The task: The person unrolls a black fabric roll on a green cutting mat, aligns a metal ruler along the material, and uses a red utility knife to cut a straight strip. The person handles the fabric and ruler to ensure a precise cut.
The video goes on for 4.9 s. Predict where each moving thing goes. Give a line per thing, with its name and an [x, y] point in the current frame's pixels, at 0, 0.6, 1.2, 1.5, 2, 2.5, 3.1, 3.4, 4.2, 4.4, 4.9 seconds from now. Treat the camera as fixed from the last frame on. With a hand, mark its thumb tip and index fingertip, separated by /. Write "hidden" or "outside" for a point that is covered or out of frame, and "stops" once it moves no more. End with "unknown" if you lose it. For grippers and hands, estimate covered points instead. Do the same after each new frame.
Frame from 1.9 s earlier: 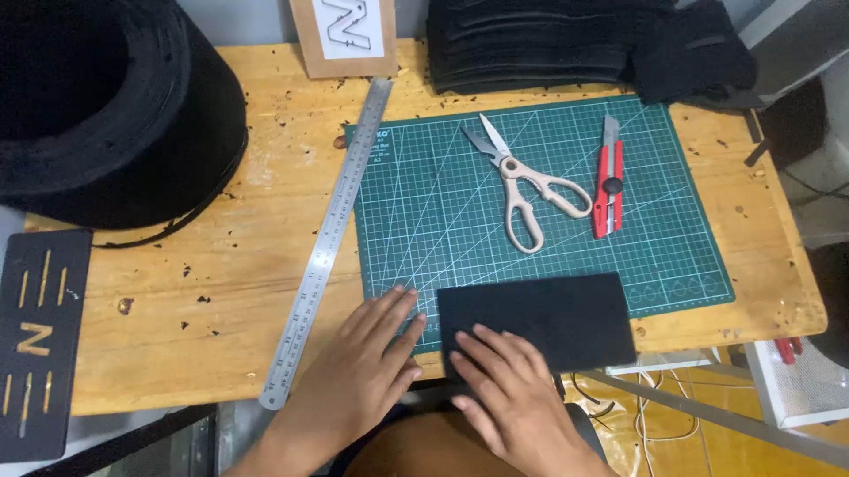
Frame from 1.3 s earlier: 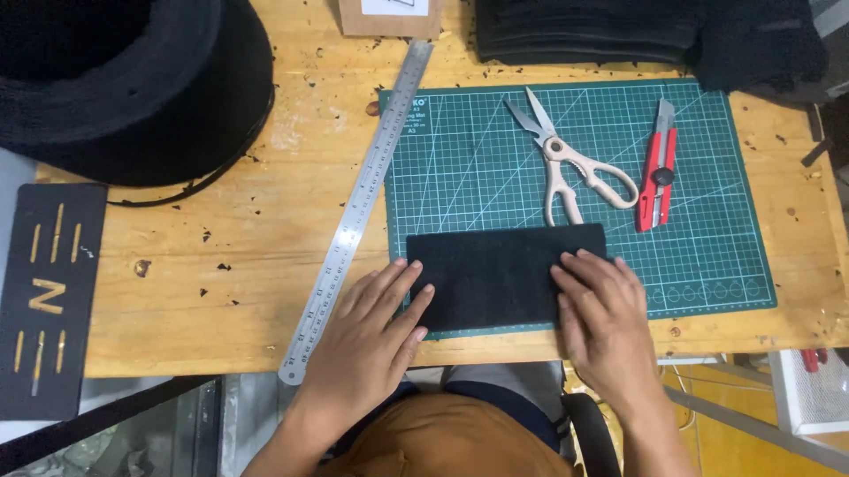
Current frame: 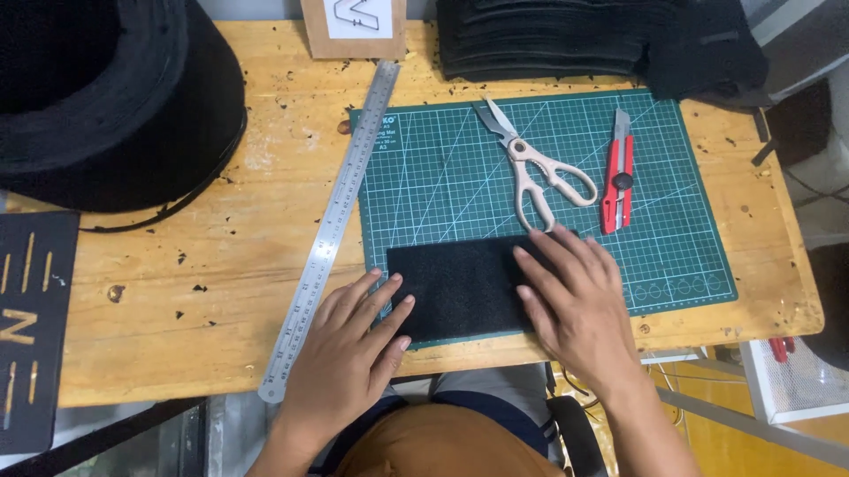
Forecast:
black rectangular fabric piece: [483, 288] [483, 283] [478, 280] [476, 281] [462, 289] [466, 293] [474, 306] [482, 301] [501, 253] [596, 204] [800, 59]
beige-handled scissors: [532, 160] [516, 156] [540, 126] stops
left hand: [408, 340]/[415, 301] [408, 343]/[413, 303] [403, 336]/[404, 292] [372, 329]/[398, 293] [373, 329]/[391, 313] [375, 332]/[391, 314] [412, 360]/[411, 312] [409, 353]/[406, 328] [409, 350]/[412, 326] [410, 347]/[411, 312] [410, 338]/[408, 307]
right hand: [520, 292]/[516, 251] [555, 207]/[557, 177] [539, 303]/[530, 267] [538, 301]/[529, 264] [534, 308]/[520, 269] [525, 325]/[530, 263] [531, 335]/[519, 284] [562, 311]/[543, 281] [570, 268]/[613, 219] [665, 231]/[714, 190] outside

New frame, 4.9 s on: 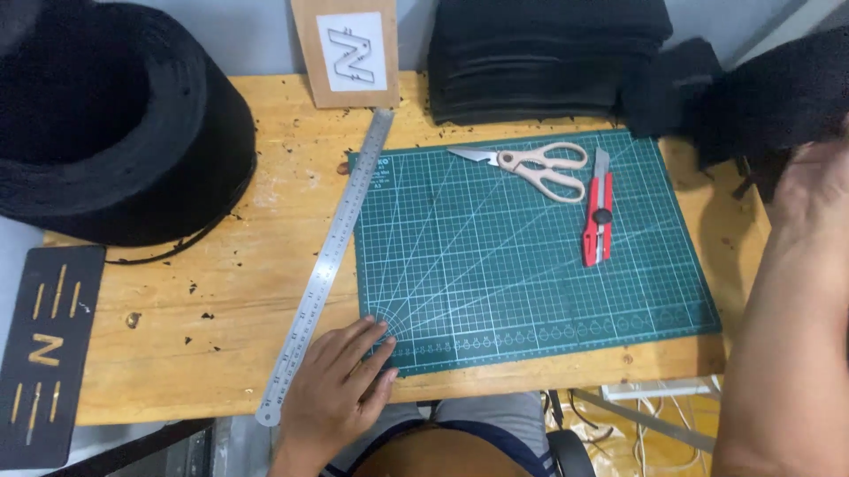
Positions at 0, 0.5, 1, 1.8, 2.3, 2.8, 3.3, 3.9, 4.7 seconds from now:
black rectangular fabric piece: [783, 99] [758, 88] [732, 75] [683, 74] [683, 77] stops
metal ruler: [329, 258] [329, 258] [329, 258] [329, 258] [329, 258] [333, 271] [326, 253] [312, 240] [307, 244]
smaller black fabric roll: [46, 64] [46, 64] [46, 64] [46, 64] [46, 64] [46, 64] [46, 64] [46, 64] [90, 84]
left hand: [397, 369]/[396, 339] [395, 368]/[391, 342] [397, 368]/[393, 348] [396, 363]/[392, 345] [395, 373]/[392, 351] [323, 357]/[305, 320] [262, 329]/[288, 291] [77, 169]/outside outside

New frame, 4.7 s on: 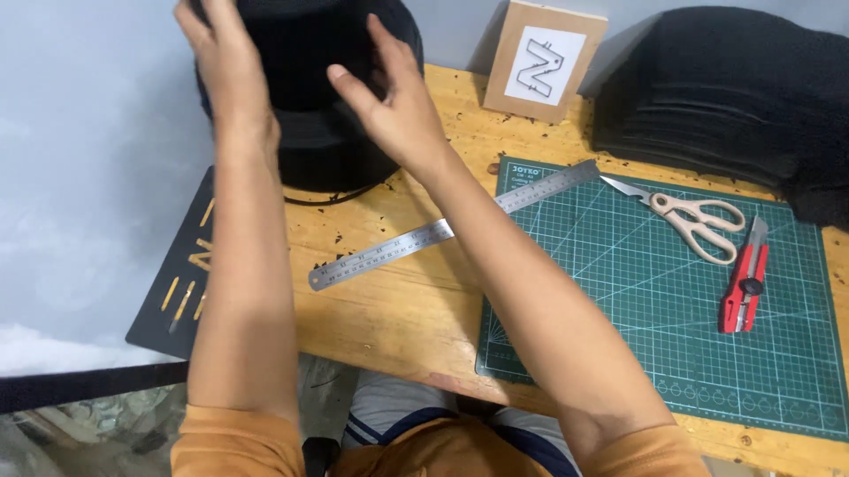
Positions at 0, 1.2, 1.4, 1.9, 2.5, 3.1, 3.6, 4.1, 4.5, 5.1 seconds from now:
smaller black fabric roll: [302, 37] [562, 272] [565, 272] [554, 269] [563, 270] [563, 270] [562, 268] [565, 267] [557, 258] [553, 241]
long black fabric strip: hidden hidden hidden hidden hidden hidden [663, 306] [691, 284] [681, 282] [659, 323]
left hand: outside [543, 245]/[548, 203] [544, 239]/[554, 203] [521, 213]/[533, 187] [615, 365]/[611, 306] [613, 359]/[608, 304] [614, 358]/[603, 304] [600, 350]/[597, 303] [572, 330]/[582, 291] [581, 315]/[605, 301]
right hand: [340, 68]/[371, 13] [665, 325]/[642, 319] [664, 330]/[659, 296] [609, 357]/[651, 298] [596, 358]/[629, 351] [605, 353]/[621, 362] [651, 363]/[633, 352] [677, 338]/[735, 336] [726, 338]/[724, 346] [710, 411]/[727, 400]

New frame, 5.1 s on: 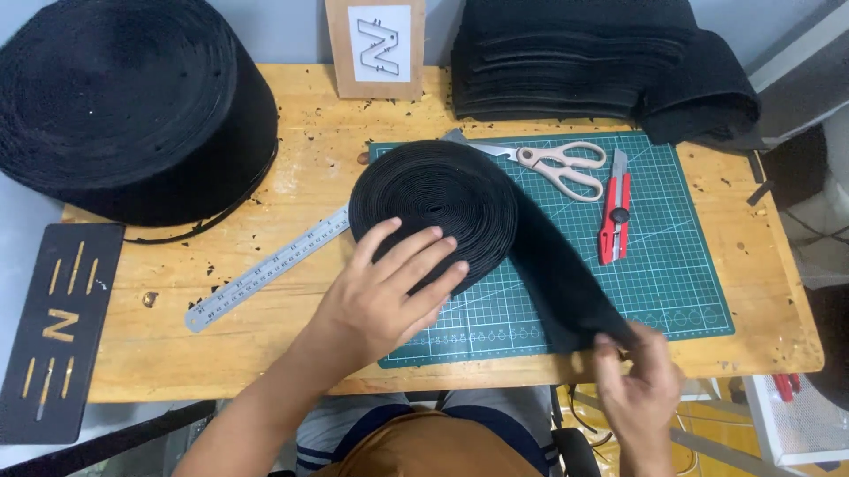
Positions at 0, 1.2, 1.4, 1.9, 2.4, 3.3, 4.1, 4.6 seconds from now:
smaller black fabric roll: [434, 219] [380, 247] [367, 247] [349, 251] [341, 254] [328, 248] [336, 242] [362, 239]
long black fabric strip: [550, 272] [576, 239] [589, 240] [610, 224] [613, 228] [573, 175] [578, 190] [603, 146]
left hand: [447, 290]/[460, 271] [429, 317]/[394, 247] [390, 322]/[377, 249] [380, 321]/[371, 249] [368, 325]/[366, 262] [364, 336]/[327, 276] [344, 320]/[328, 271] [344, 290]/[345, 246]
right hand: [606, 341]/[617, 327] [759, 316]/[753, 301] [775, 308]/[777, 291] [797, 292]/[815, 292] [807, 286]/[818, 287] [688, 335]/[713, 327] [481, 159]/[488, 128] [610, 142]/[625, 139]

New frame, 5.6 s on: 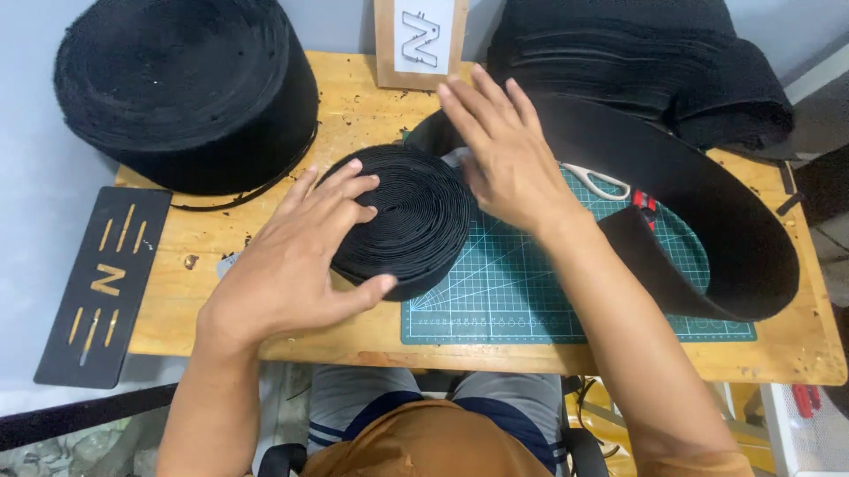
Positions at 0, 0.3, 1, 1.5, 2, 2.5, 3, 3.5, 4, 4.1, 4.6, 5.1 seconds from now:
long black fabric strip: [683, 172] [675, 164] [709, 156] [713, 153] [712, 160] [715, 152] [709, 154] [707, 146] [714, 148] [714, 153] [695, 148] [695, 148]
left hand: [387, 281]/[370, 223] [466, 217]/[401, 132] [454, 168]/[440, 169] [449, 171]/[432, 179] [452, 170]/[447, 150] [448, 169]/[451, 162] [449, 173]/[451, 170] [447, 173]/[447, 175] [445, 164]/[455, 126] [423, 157]/[422, 113] [380, 291]/[301, 186] [383, 299]/[311, 184]
right hand: [466, 157]/[441, 91] [431, 140]/[420, 116] [498, 136]/[483, 130] [509, 138]/[487, 140] [459, 172]/[459, 148] [455, 181]/[445, 162] [473, 195]/[463, 179] [516, 186]/[502, 163] [475, 201]/[466, 170] [472, 202]/[464, 164] [469, 267]/[451, 167] [442, 292]/[429, 176]

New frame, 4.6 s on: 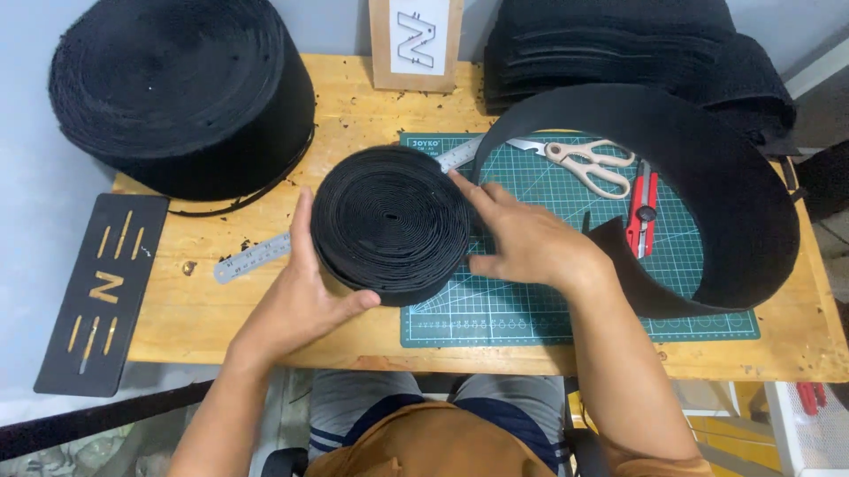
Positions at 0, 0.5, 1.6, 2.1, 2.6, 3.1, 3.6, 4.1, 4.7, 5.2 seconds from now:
smaller black fabric roll: [391, 223] [393, 220] [126, 61] [147, 44] stops
long black fabric strip: [703, 148] [703, 148] [703, 148] [703, 148] [711, 158] [678, 143] [626, 128] [618, 213] [605, 261] [618, 266]
left hand: [378, 294]/[298, 190] [382, 302]/[308, 187] [6, 22]/outside [180, 109]/[164, 85] [501, 176]/[469, 144] [412, 139]/[412, 111] [241, 145]/[305, 114] [326, 219]/[331, 202] [361, 268]/[367, 264] [409, 293]/[423, 283]
right hand: [468, 269]/[449, 168] [441, 294]/[427, 178] [169, 101]/outside [359, 210]/[368, 146] [634, 311]/[705, 271] [785, 313]/[781, 316] outside outside outside [615, 284]/[636, 239]

